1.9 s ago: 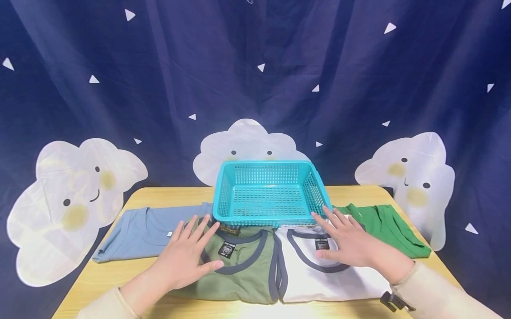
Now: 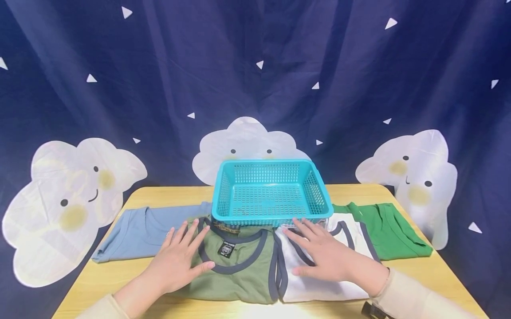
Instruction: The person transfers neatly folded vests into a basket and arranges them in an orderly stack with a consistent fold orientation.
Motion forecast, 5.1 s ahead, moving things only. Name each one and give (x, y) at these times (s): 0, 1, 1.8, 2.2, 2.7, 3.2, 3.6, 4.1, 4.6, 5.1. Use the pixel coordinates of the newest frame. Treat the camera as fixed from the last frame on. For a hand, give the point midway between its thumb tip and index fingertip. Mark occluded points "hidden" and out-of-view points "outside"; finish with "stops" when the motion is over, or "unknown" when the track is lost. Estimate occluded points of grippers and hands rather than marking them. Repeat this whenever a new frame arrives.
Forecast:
right hand: (288, 251) (273, 263) (260, 272) (254, 280) (251, 284) (254, 277) (260, 275) (269, 274) stops

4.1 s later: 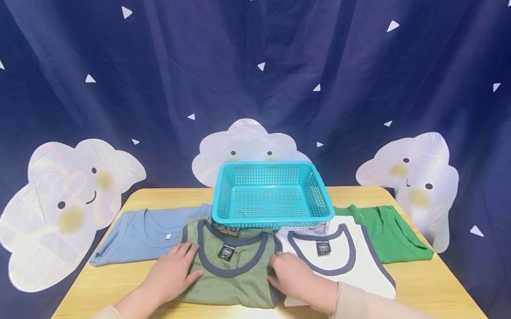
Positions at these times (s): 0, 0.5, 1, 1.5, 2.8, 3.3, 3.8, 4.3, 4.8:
left hand: (197, 262) (190, 258) (186, 257) (186, 254) (188, 250) (192, 251) (201, 250) (199, 246) (197, 247)
right hand: (270, 277) (271, 278) (269, 279) (264, 271) (257, 264) (250, 262) (246, 262) (251, 263) (253, 265)

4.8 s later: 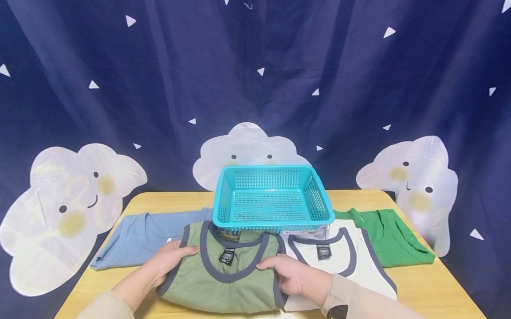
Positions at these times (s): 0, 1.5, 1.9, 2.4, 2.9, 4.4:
olive green vest with dark trim: (227, 273) (224, 268) (221, 266) (221, 261) (219, 257) (234, 227)
left hand: (198, 250) (190, 243) (188, 241) (186, 236) (185, 233) (200, 206)
right hand: (254, 268) (255, 259) (254, 257) (255, 255) (255, 250) (269, 220)

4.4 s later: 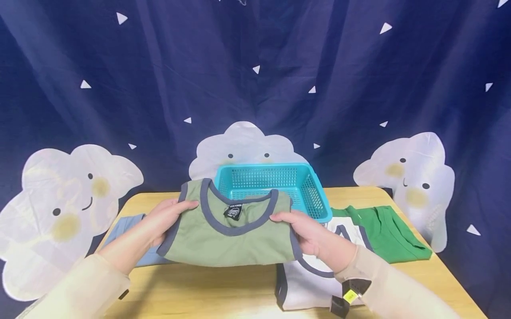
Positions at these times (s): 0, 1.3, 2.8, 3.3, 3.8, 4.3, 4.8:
olive green vest with dark trim: (232, 227) (252, 205) (267, 195) (267, 200) (268, 205) stops
left hand: (197, 207) (218, 191) (231, 186) (232, 186) (234, 190) (234, 192) (235, 196)
right hand: (267, 219) (284, 195) (295, 184) (295, 188) (298, 191) (294, 194) (293, 198)

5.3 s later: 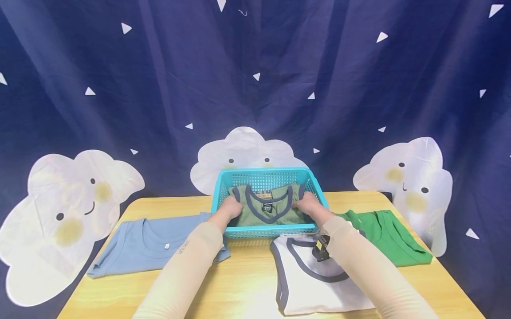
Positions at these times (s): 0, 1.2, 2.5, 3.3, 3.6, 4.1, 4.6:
left hand: (236, 204) (244, 203) (245, 223) (249, 212) (250, 209) (256, 208) (266, 213)
right hand: (294, 202) (293, 198) (289, 216) (290, 213) (289, 206) (292, 204) (298, 210)

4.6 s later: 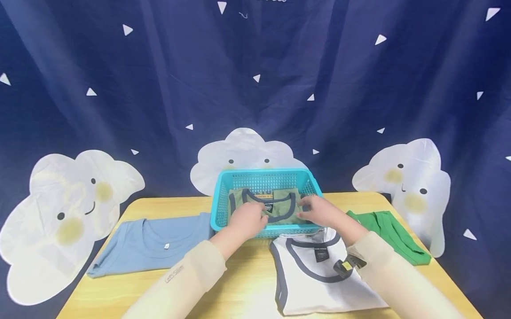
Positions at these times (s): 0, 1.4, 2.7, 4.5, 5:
left hand: (266, 213) (288, 237) (288, 264) stops
right hand: (297, 210) (335, 219) (353, 245) (363, 256) (361, 253)

